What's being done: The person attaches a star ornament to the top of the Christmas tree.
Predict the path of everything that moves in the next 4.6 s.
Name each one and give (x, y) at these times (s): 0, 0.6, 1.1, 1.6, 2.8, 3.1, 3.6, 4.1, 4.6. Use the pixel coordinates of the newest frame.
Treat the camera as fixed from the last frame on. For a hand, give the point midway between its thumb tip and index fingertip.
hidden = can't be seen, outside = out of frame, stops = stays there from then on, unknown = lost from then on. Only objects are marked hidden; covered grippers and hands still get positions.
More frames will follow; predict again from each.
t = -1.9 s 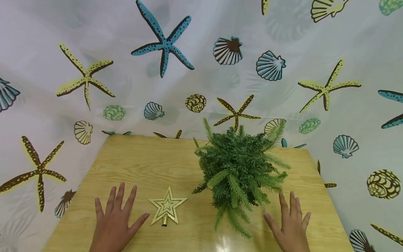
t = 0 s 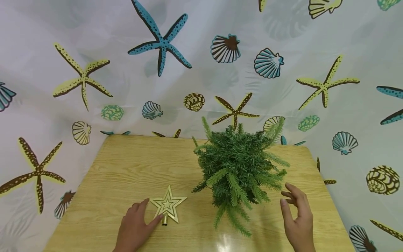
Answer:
gold star tree topper: (167, 205) (167, 205) (167, 205) (168, 205) (168, 206) (166, 203) (166, 190) (166, 176) (169, 165)
left hand: (151, 199) (153, 203) (156, 206) (157, 207) (157, 210) (154, 207) (154, 196) (153, 185) (157, 175)
right hand: (265, 184) (267, 178) (267, 172) (272, 171) (260, 161) (260, 158) (248, 155) (244, 158) (243, 161)

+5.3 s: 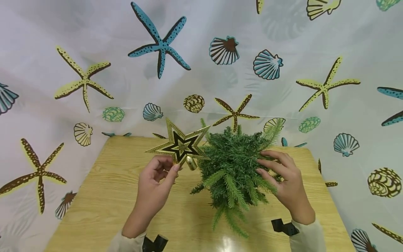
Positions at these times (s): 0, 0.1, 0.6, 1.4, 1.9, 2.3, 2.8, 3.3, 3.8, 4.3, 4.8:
gold star tree topper: (181, 148) (184, 146) (197, 138) (219, 132) (238, 133) (246, 135) (252, 138) (256, 139) (257, 142) (259, 144) (258, 145)
left hand: (170, 161) (172, 159) (182, 152) (200, 146) (214, 146) (220, 146) (224, 148) (226, 148) stops

